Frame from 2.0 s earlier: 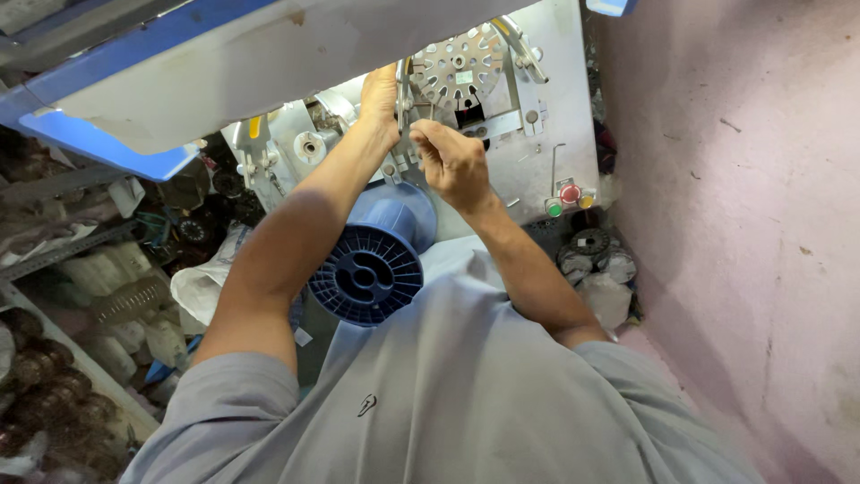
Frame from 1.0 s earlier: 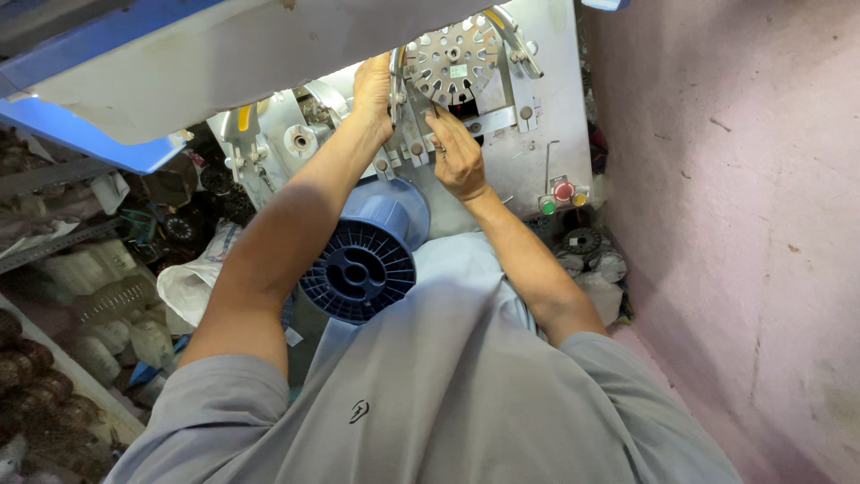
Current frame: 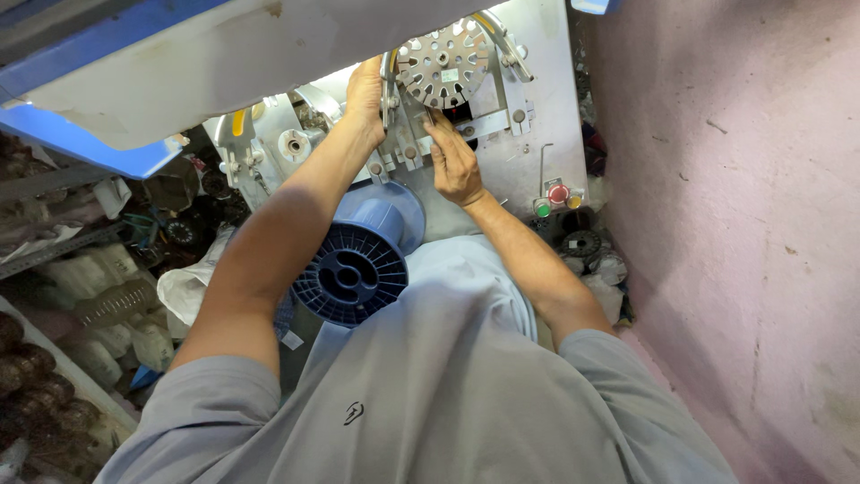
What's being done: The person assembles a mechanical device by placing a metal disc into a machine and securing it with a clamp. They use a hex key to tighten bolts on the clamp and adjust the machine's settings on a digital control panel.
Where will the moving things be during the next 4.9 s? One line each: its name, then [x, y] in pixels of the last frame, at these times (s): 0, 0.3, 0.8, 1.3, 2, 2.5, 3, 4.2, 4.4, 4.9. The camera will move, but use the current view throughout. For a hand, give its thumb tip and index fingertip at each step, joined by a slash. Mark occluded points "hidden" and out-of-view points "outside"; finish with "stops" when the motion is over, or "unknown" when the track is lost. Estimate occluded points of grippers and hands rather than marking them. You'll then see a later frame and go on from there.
long dark hex key: [430, 117] [425, 138] hidden hidden [404, 112] [414, 129] [417, 127] [431, 122] [417, 96] [399, 90]
left hand: [382, 39]/[394, 56] [382, 39]/[397, 54] [381, 42]/[394, 50] [389, 41]/[402, 53] [382, 34]/[397, 50] [383, 39]/[396, 51] [383, 39]/[397, 52] [381, 31]/[401, 42] [383, 38]/[393, 44] [381, 42]/[383, 40]
right hand: [432, 143]/[426, 123] [429, 143]/[426, 129] [404, 106]/[411, 118] [418, 123]/[429, 131] [431, 106]/[421, 108] [436, 134]/[427, 128] [438, 134]/[428, 130] [430, 126]/[423, 117] stops

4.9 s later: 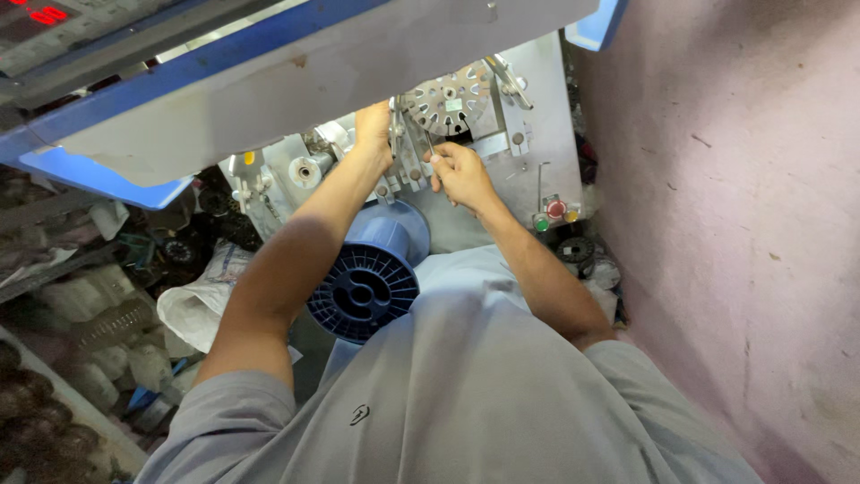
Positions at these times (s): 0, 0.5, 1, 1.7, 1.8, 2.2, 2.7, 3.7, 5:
long dark hex key: [431, 147] [423, 253] [416, 345] stops
medium silver hex key: [503, 223] [503, 223] [495, 211] [488, 179] [487, 181] [488, 188] [502, 187] [511, 168] hidden
left hand: [392, 84]/[393, 81] [443, 279]/[438, 237] [530, 264]/[511, 243] [472, 123]/[470, 116] [474, 120]/[472, 114] [489, 125]/[485, 116] [491, 122]/[485, 116] [483, 119]/[481, 118] [521, 130]/[528, 122]
right hand: [435, 161]/[427, 162] [448, 240]/[449, 232] [505, 201]/[513, 194] [501, 169]/[502, 158] [502, 173]/[501, 161] [508, 167]/[505, 158] [526, 161]/[528, 143] [537, 129]/[526, 140] [566, 231]/[571, 212]

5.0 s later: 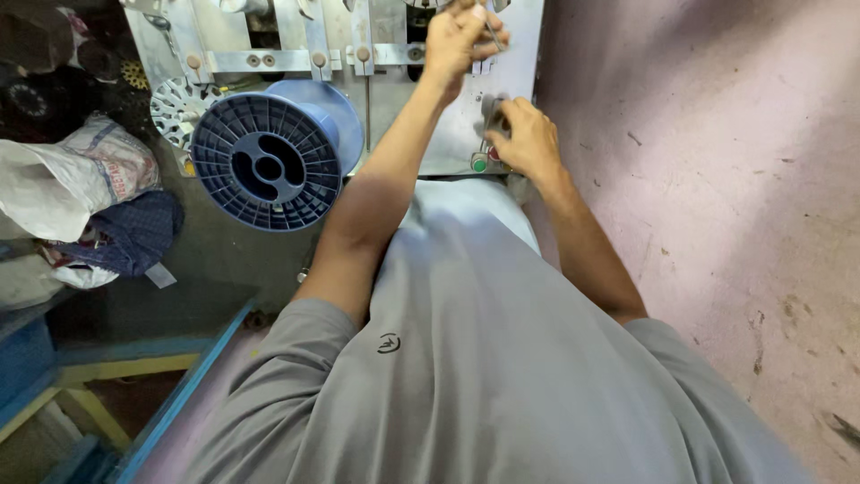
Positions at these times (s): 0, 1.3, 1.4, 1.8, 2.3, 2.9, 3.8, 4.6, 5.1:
right hand: [487, 135]/[498, 115] [526, 157]/[532, 152] [529, 148]/[536, 146] [496, 79]/[494, 71] [460, 77]/[451, 71] [509, 153]/[511, 149] [495, 184]/[490, 175] [319, 340]/[305, 338] [424, 190]/[424, 181]

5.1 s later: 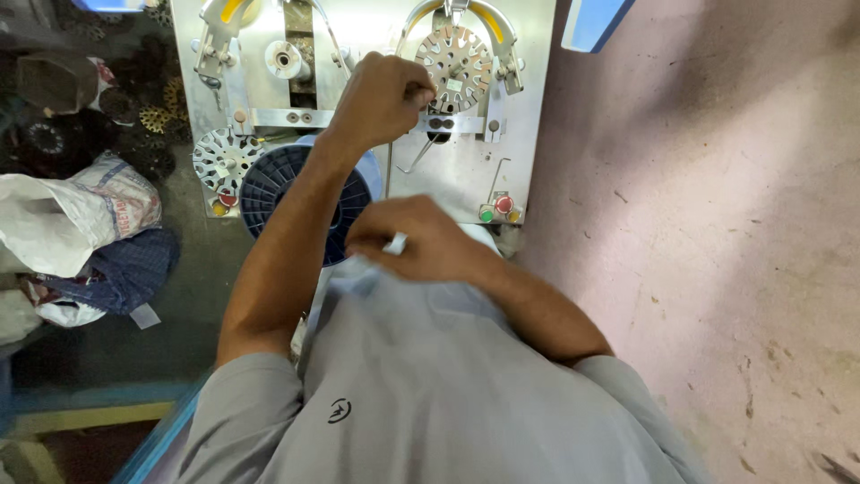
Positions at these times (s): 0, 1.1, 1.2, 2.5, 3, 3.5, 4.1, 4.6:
left hand: [426, 89]/[431, 88] [403, 122]/[411, 129] [404, 162]/[410, 163] [451, 144]/[433, 97] [440, 129]/[395, 65] [449, 120]/[408, 54] [406, 189]/[405, 188] [406, 194]/[410, 187]
right hand: [365, 242]/[365, 233] [444, 199]/[442, 180] [467, 192]/[470, 172] unknown

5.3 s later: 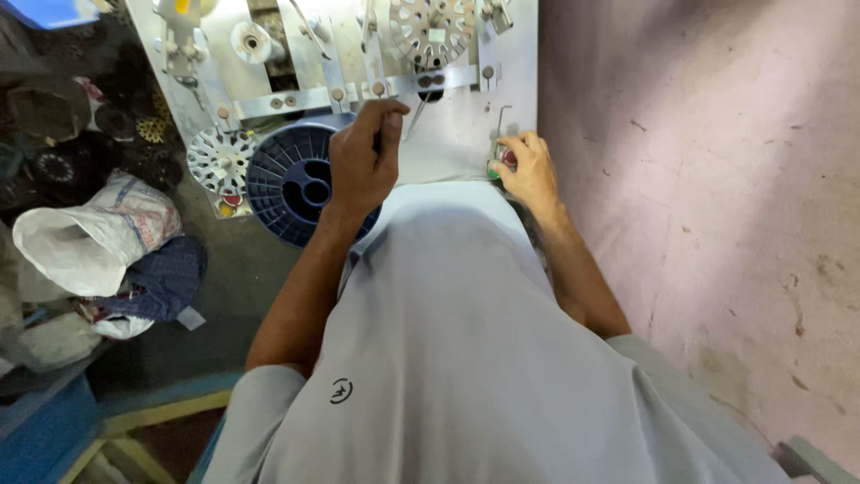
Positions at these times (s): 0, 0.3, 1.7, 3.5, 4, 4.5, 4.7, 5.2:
small silver hex key: [500, 124] [500, 124] [500, 124] [500, 124] [500, 124] [500, 124] [500, 124] [480, 135]
left hand: [397, 110]/[401, 110] [399, 117]/[402, 118] [402, 121]/[407, 121] [416, 118]/[420, 112] [416, 113]/[420, 108] [414, 113]/[415, 111] [414, 111]/[416, 110] [407, 115]/[411, 107]
right hand: [498, 158]/[503, 134] [496, 177]/[506, 148] [512, 157]/[521, 156] unknown

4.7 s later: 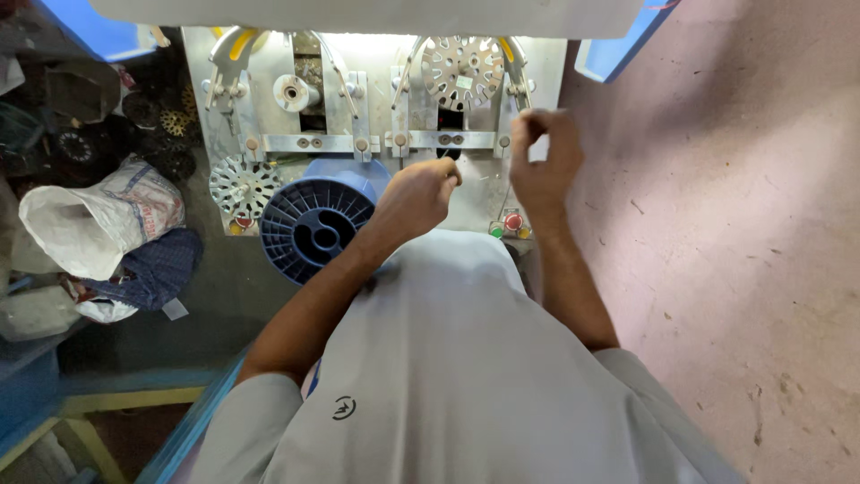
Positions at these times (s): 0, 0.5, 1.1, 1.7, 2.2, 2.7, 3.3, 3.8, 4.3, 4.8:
medium silver hex key: [445, 155] [445, 155] [434, 155] [452, 158] [460, 125] [457, 125] [455, 126] [456, 126] [475, 166] [460, 185]
small silver hex key: [505, 199] [503, 203] [485, 193] [527, 122] [513, 123] stops
left hand: [452, 178]/[454, 177] [443, 177]/[449, 171] [449, 180]/[439, 170] [451, 172]/[445, 172] [457, 101]/[448, 86] [438, 87]/[445, 87] [436, 84]/[442, 83] [432, 86]/[437, 83] [459, 104]/[456, 99] [444, 190]/[434, 180]
right hand: [517, 121]/[527, 116] [503, 187]/[513, 177] [508, 188]/[511, 180] [543, 130]/[547, 126] [460, 130]/[470, 124] [461, 131]/[464, 126] [464, 120]/[453, 137] [462, 125]/[458, 137] [476, 168]/[475, 167] [493, 245]/[499, 228]

